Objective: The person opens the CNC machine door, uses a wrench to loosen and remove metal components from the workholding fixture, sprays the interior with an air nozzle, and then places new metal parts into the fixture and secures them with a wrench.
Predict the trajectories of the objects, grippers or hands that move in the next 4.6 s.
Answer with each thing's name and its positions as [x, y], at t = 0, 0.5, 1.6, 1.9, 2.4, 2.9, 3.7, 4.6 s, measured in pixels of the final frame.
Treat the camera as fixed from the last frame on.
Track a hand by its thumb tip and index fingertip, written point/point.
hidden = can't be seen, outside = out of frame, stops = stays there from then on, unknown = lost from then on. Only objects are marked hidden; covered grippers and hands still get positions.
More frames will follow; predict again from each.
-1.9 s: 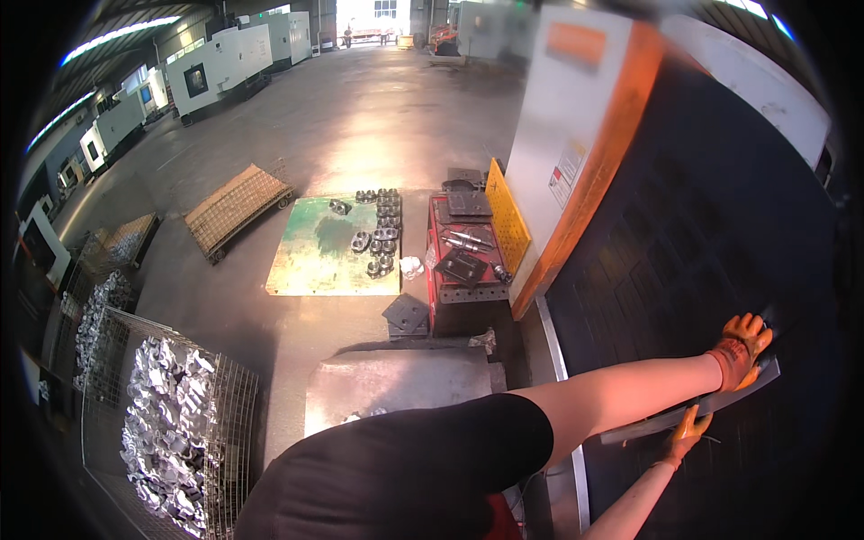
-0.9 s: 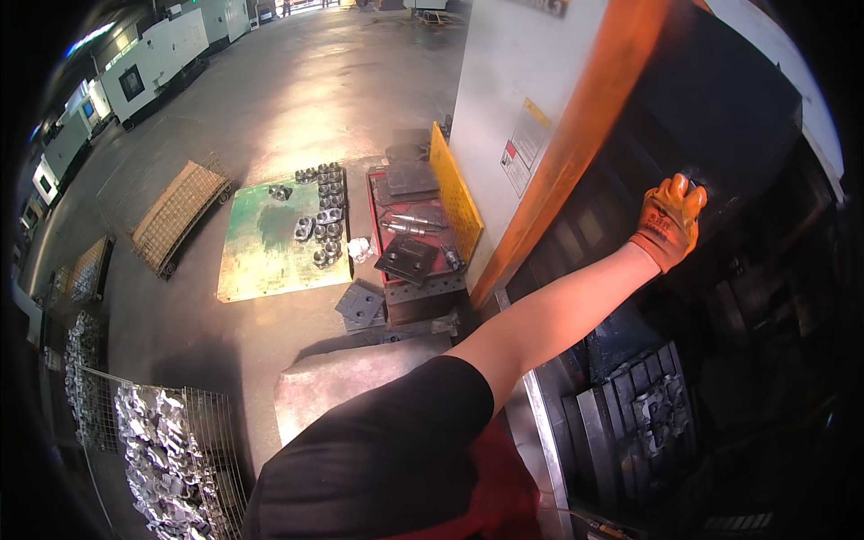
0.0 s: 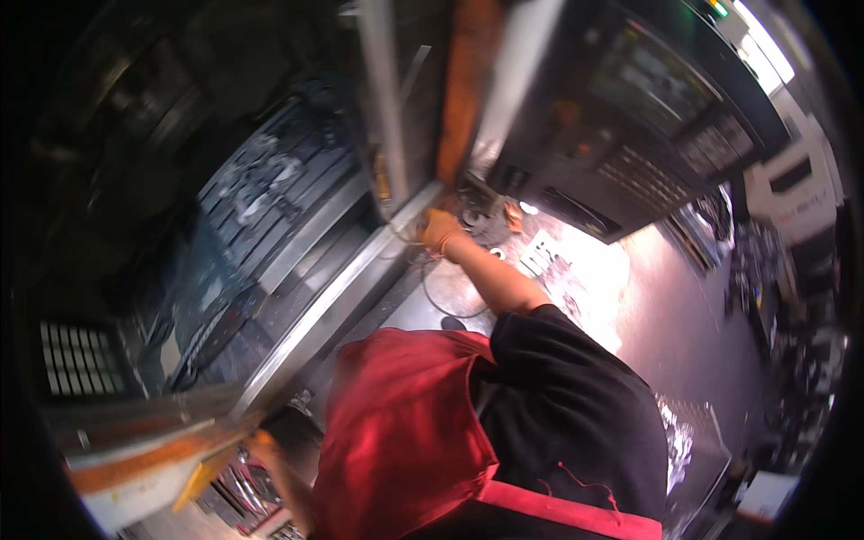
silver combination wrench: hidden hidden hidden hidden [319, 285] [277, 234] [249, 219] [291, 155]
left hand: [218, 414]/[206, 420] [338, 413]/[333, 411] [357, 432]/[347, 433] [373, 422]/[367, 425] [299, 325]/[299, 315] [254, 283]/[257, 278] [267, 316]/[281, 321] [252, 223]/[238, 217]
right hand: [428, 220]/[436, 218] [568, 228]/[575, 228] [563, 223]/[573, 223] [538, 249]/[529, 252] [347, 279]/[347, 295] [279, 246]/[271, 251] [244, 211]/[234, 215] [294, 150]/[295, 146]

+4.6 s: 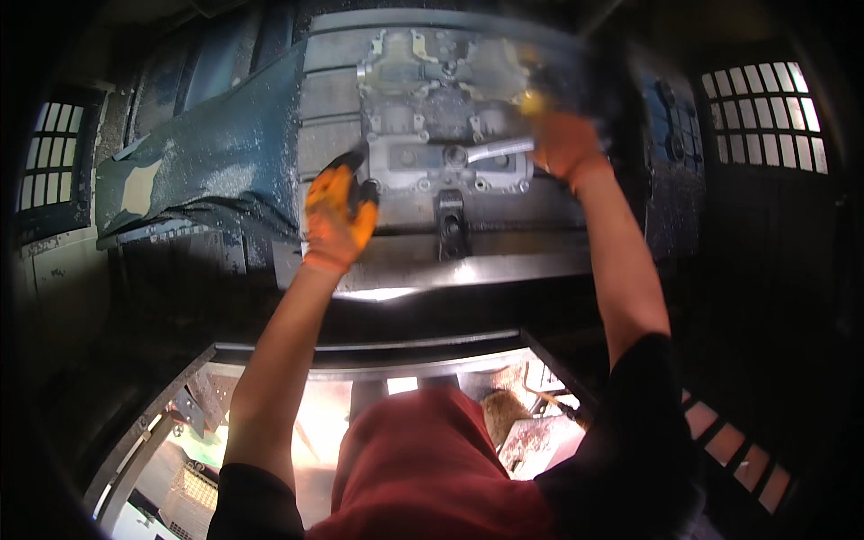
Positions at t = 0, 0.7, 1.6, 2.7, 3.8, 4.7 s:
silver combination wrench: [520, 144] [549, 119] hidden [538, 190] stops
left hand: [368, 206]/[349, 172] [396, 160]/[392, 137] [399, 170]/[395, 145] [417, 158]/[409, 140] [419, 158]/[406, 132] [420, 157]/[405, 132]
right hand: [531, 143]/[535, 134] [619, 127]/[623, 131] [336, 45]/[346, 50] [455, 168]/[467, 151] [498, 145]/[537, 110] [556, 144]/[595, 126]

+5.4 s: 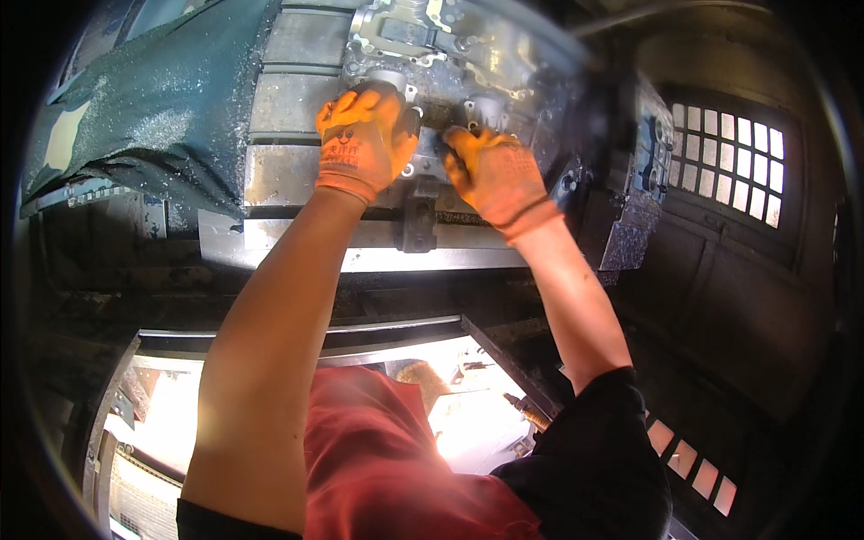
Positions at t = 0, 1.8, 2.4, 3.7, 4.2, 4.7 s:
flat steel clamp bar with holes: [456, 142] [456, 142] [456, 142] [457, 137] [279, 189] [309, 147]
left hand: [407, 126]/[394, 109] [390, 134]/[389, 101] [393, 139]/[385, 112] [416, 162]/[424, 121] [287, 213]/[260, 188] [310, 168]/[284, 129]
right hand: [456, 159]/[457, 137] [488, 45]/[537, 31] [465, 50]/[492, 33] [465, 155]/[475, 111] [299, 174]/[271, 151] [451, 62]/[463, 41]

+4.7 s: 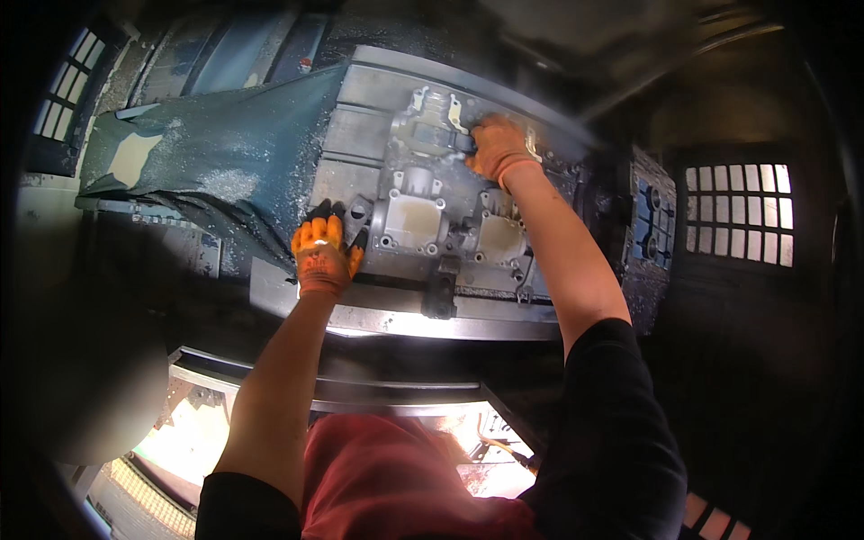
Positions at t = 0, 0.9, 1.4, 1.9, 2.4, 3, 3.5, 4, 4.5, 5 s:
flat steel clamp bar with holes: [355, 225] [356, 229] [347, 227] [346, 227] hidden hidden [341, 240] stops
narrow dark steel clamp bar: [462, 142] [357, 113] stops
aluminium casting with square face: [412, 216] [412, 216] [412, 216] [412, 216] [412, 216] [410, 213] [309, 192] [183, 228] [237, 277] [289, 496]
aluminium casting with square face: [498, 234] [498, 234] [497, 216] [498, 220] [503, 230] [503, 230] [504, 222] [529, 230] [482, 278] [386, 450]
left hand: [354, 243]/[336, 208] [355, 254]/[336, 217] [351, 242]/[334, 211] [349, 244]/[330, 216] [373, 265]/[360, 220] [393, 256]/[405, 200] [306, 254]/[302, 240] [197, 262]/[196, 257] [214, 259]/[241, 245] [275, 347]/[339, 328]
right hand: [469, 158]/[479, 138] [389, 96]/[408, 56] [466, 216]/[516, 208] [478, 208]/[519, 202] [426, 252]/[441, 192] [422, 257]/[433, 199] [477, 232]/[532, 210] [507, 248]/[561, 235] [497, 243]/[484, 240] [434, 352]/[372, 321]

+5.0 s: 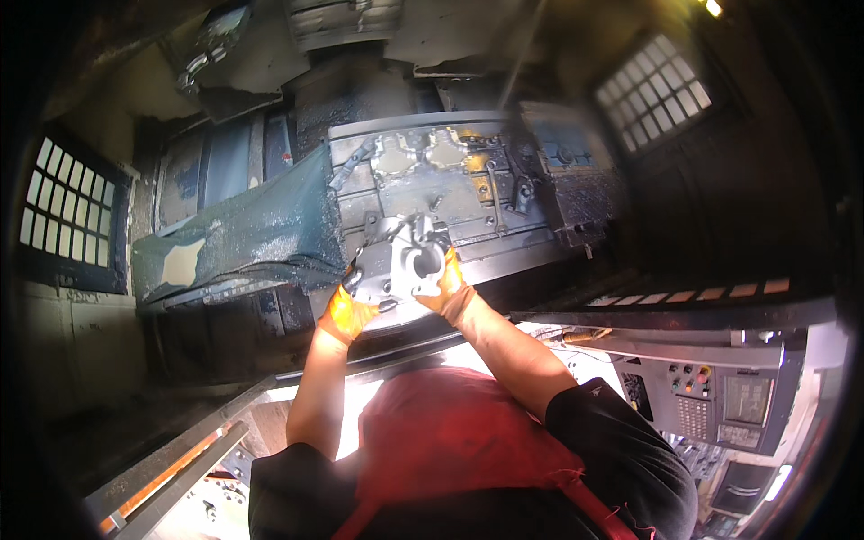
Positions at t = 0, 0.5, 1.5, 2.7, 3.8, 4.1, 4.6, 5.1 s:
silver combination wrench: [494, 196] [494, 196] [494, 196] [494, 196] [495, 227] [466, 214] [456, 217] [461, 224]
aluminium casting with square face: [378, 270] [440, 271] [571, 431] [585, 437] hidden hidden hidden hidden
aluminium casting with square face: [419, 259] [459, 280] [572, 435] [589, 435] hidden hidden hidden hidden
left hand: [356, 267]/[386, 256] [392, 282]/[396, 262] [437, 372]/[433, 354] [438, 337]/[424, 313] [464, 207]/[470, 205] [454, 184]/[464, 184] [440, 133]/[432, 133] [433, 132]/[428, 138]
right hand: [431, 232]/[399, 233] [432, 284]/[455, 258] [556, 427]/[551, 432] [505, 376]/[506, 372] [499, 226]/[493, 222] [494, 228]/[500, 217] [469, 239]/[473, 242] [475, 249]/[480, 254]

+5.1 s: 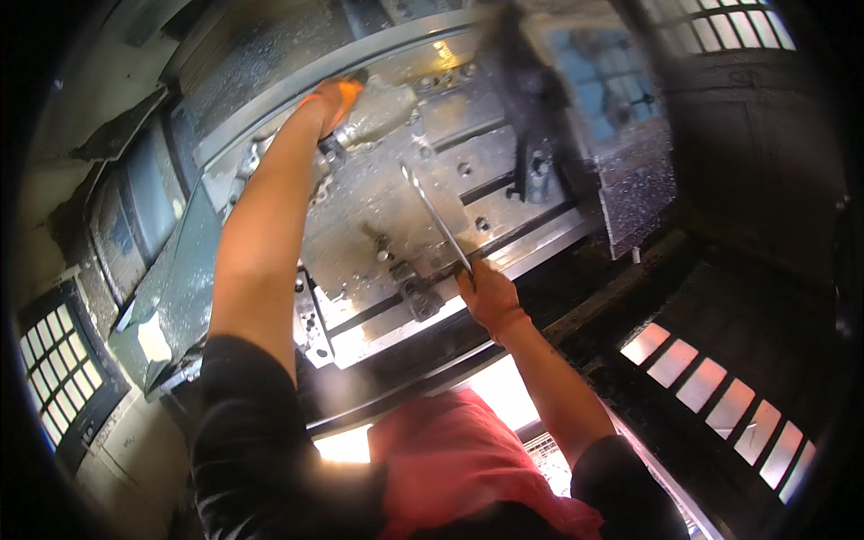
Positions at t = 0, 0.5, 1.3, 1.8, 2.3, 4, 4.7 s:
silver combination wrench: [437, 223] [481, 287] [367, 284] [351, 262] [350, 253] [470, 386] hidden
aluminium casting with hollow face: [254, 165] [254, 165] [286, 181] [292, 181] [288, 171] [267, 483] [220, 497]
aluminium casting with hollow face: [374, 113] [486, 107] [464, 101] stops
left hand: [359, 76]/[357, 83] [480, 92]/[479, 65] [297, 116]/[293, 108] [303, 121]/[296, 121] [301, 124]/[295, 124] [304, 418]/[281, 398] [223, 466]/[205, 466]
right hand: [463, 275]/[472, 274] [495, 338]/[502, 339] [399, 324]/[413, 323] [372, 302]/[384, 302] [368, 289]/[380, 290] [295, 416]/[303, 397] [580, 341]/[565, 334]

